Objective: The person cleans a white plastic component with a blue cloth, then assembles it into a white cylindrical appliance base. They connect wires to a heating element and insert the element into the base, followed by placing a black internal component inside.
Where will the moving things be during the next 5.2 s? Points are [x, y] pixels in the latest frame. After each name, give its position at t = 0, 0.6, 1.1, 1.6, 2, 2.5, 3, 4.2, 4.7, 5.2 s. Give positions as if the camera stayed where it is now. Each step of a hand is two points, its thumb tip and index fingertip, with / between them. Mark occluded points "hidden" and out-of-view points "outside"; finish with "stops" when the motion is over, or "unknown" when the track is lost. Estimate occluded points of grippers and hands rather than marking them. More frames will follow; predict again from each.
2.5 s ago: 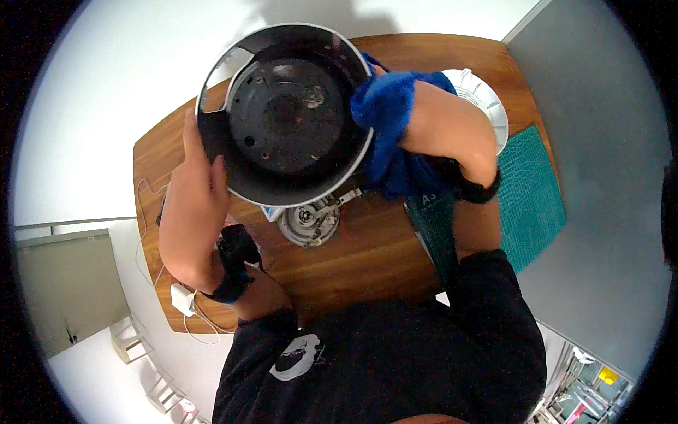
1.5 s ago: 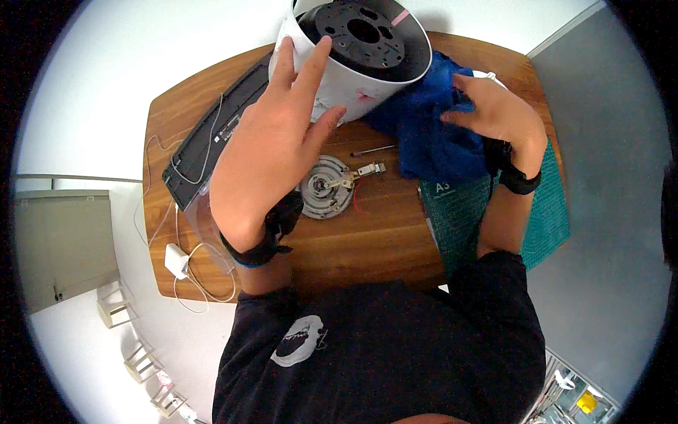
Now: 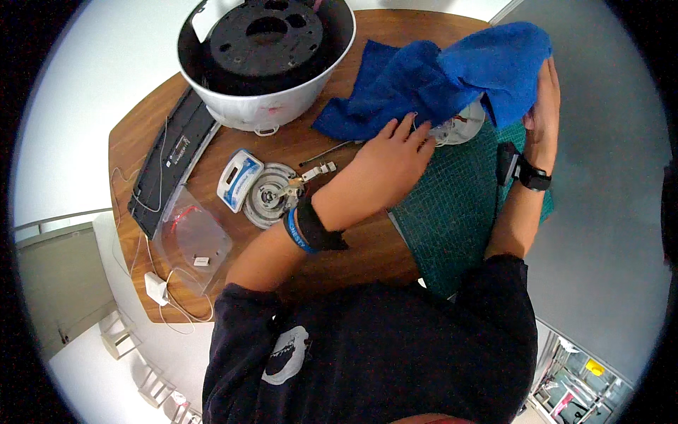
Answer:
blue cloth: [445, 83] [460, 71] [451, 77] [484, 67] [550, 101] [427, 93] [462, 87] [455, 94] [445, 93] [428, 75]
round white plastic base cover: [458, 123] [458, 123] [458, 123] [458, 123] [458, 123] [458, 123] [458, 123] [414, 117] [408, 124] [386, 139]
red and white wire bundle: hidden [415, 147] [390, 159] [415, 160] [406, 147] [316, 120] [321, 129] [301, 127] [301, 127] hidden
left hand: [410, 169]/[432, 136] [363, 174]/[360, 174] [325, 198]/[321, 198] [402, 156]/[395, 153] [401, 138]/[400, 130] [326, 165]/[320, 158] [368, 154]/[368, 134] [388, 137]/[381, 102] [389, 101]/[365, 75] [391, 113]/[387, 72]
right hand: [538, 52]/[528, 43] [568, 59]/[564, 49] [553, 50]/[561, 39] [566, 79]/[568, 63] [597, 112]/[632, 121] [431, 130]/[419, 84] [524, 81]/[514, 47] [473, 93]/[469, 62] [463, 113]/[454, 81] [457, 104]/[435, 66]

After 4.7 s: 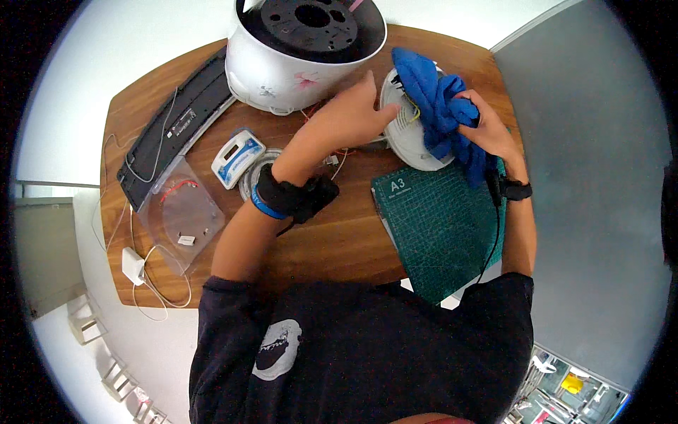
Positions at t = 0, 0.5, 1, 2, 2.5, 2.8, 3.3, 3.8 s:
blue cloth: [442, 108] [431, 87] [427, 83] [443, 122] [395, 144] [382, 161] [432, 117] [384, 155]
round white plastic base cover: [413, 122] [402, 124] [396, 79] [416, 68] [419, 67] [428, 72] [423, 76] [442, 75]
left hand: [393, 106]/[373, 81] [398, 113]/[399, 77] [402, 108]/[397, 62] [390, 112]/[403, 67] [385, 101]/[390, 62] [373, 101]/[387, 60] [378, 102]/[392, 59] [375, 102]/[395, 59]
right hand: [456, 128]/[451, 97] [453, 116]/[439, 79] [422, 114]/[422, 82] [470, 151]/[448, 105] [411, 132]/[387, 101] [406, 163]/[372, 142] [448, 119]/[440, 82] [399, 181]/[375, 167]

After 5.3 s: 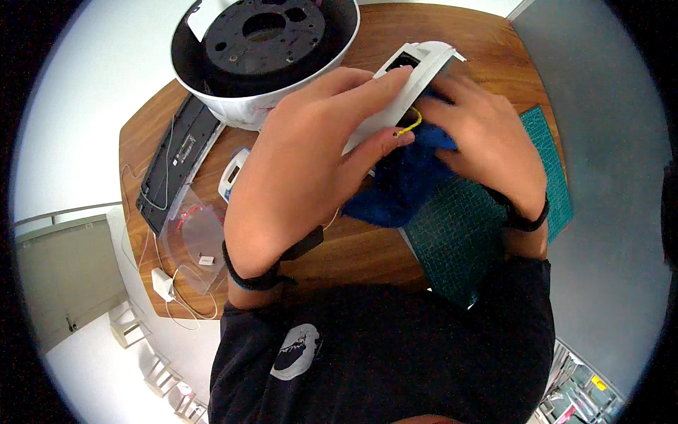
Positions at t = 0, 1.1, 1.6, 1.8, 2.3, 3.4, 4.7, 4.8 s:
blue cloth: [408, 172] [400, 188] [394, 189] [443, 160] [472, 79] [466, 76] [441, 90] [458, 84]
round white plastic base cover: [405, 93] [400, 87] [399, 88] [397, 100] [384, 89] [409, 115] [405, 132] [416, 128]
left hand: [385, 140]/[405, 75] [387, 136]/[399, 68] [369, 132]/[384, 76] [345, 136]/[371, 84] [349, 128]/[369, 76] [377, 134]/[391, 81] [382, 126]/[393, 80] [397, 127]/[406, 78]
right hand: [440, 137]/[417, 106] [438, 184]/[412, 160] [431, 190]/[397, 169] [492, 135]/[479, 106] [506, 73]/[504, 24] [466, 128]/[465, 89] [445, 133]/[439, 91] [451, 112]/[450, 76]

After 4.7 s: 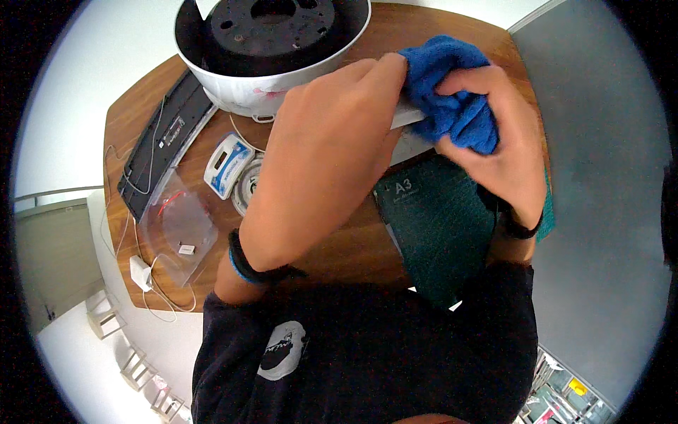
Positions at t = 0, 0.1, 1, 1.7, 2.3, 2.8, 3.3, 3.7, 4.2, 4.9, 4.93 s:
blue cloth: [447, 90] [464, 86] [492, 74] [523, 80] [523, 93] [504, 77] [520, 84] [526, 92] [471, 120] [486, 89] [487, 86]
round white plastic base cover: [408, 127] [419, 124] [434, 99] [440, 94] [427, 94] [428, 87] [438, 82] [443, 99] [447, 166] [450, 119] [449, 120]
left hand: [385, 120]/[402, 75] [401, 121]/[417, 73] [382, 115]/[416, 70] [378, 99]/[394, 58] [356, 98]/[388, 67] [363, 109]/[383, 67] [372, 91]/[393, 61] [365, 101]/[395, 73] [418, 134]/[438, 123] [365, 102]/[408, 79] [368, 100]/[406, 78]
right hand: [445, 133]/[446, 90] [453, 112]/[459, 78] [475, 91]/[502, 71] [497, 85]/[533, 75] [507, 115]/[552, 64] [485, 87]/[501, 65] [497, 80]/[525, 66] [548, 94]/[558, 52] [486, 132]/[458, 104] [515, 86]/[509, 56] [514, 87]/[505, 55]

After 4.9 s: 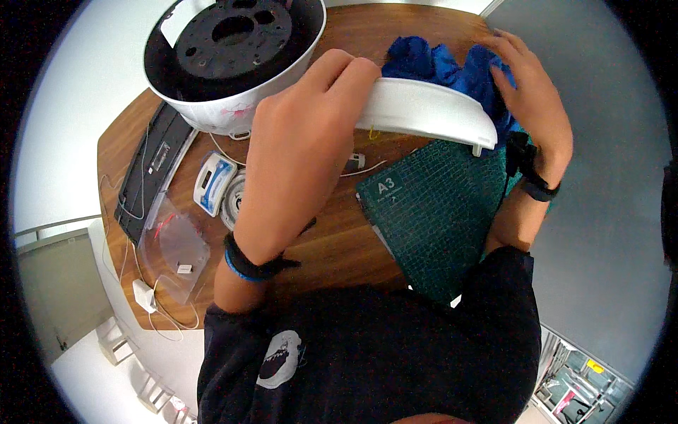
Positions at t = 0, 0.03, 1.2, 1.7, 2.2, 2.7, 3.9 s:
round white plastic base cover: [418, 111] [418, 112] [394, 97] [387, 97] stops
round metal heating plate with lever: [235, 201] [235, 201] [235, 201] [235, 201] [235, 201] [245, 205] [255, 200]
left hand: [330, 106]/[369, 76] [333, 104]/[367, 76] [396, 201]/[401, 196] [370, 204]/[383, 190] [184, 224]/[178, 216] [215, 228]/[198, 219] [222, 243]/[190, 198]
right hand: [490, 68]/[480, 39] [488, 69]/[476, 38] [443, 75]/[447, 70] [421, 132]/[422, 122] [377, 201]/[366, 191] [308, 193]/[278, 178] [324, 205]/[314, 188]

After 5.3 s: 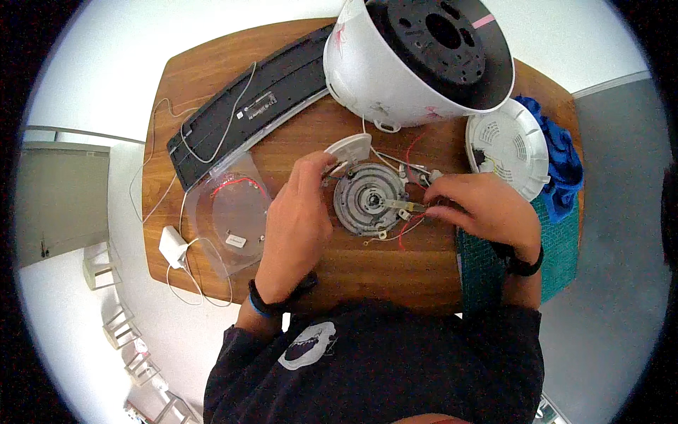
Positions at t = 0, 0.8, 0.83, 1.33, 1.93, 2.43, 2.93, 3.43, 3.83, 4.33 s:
white rice cooker body with black interior: [418, 57] [418, 57] [418, 57] [418, 57] [418, 57] [418, 57] [418, 57] [418, 57] [418, 57] [418, 74]
white and blue control panel: [346, 154] [399, 197] [396, 192] [375, 181] [339, 165] [342, 166] [348, 178] [329, 161] [318, 132] [266, 106]
round metal heating plate with lever: [371, 199] [374, 209] [374, 209] [374, 209] [372, 199] [378, 199] [393, 204] stops
left hand: [316, 186]/[326, 157] [362, 209]/[377, 178] [360, 208]/[372, 175] [359, 204]/[363, 167] [325, 179]/[322, 144] [334, 196]/[333, 165] [336, 206]/[332, 175] [322, 189]/[321, 148] [313, 164]/[298, 116] [258, 121]/[223, 68]
right hand: [432, 215]/[430, 197] [414, 207]/[406, 181] [415, 203]/[408, 175] [412, 207]/[398, 149] [435, 224]/[437, 210] [428, 227]/[426, 211] [454, 235]/[455, 218] [464, 197]/[458, 165] [490, 125]/[494, 74] [461, 168]/[434, 155]

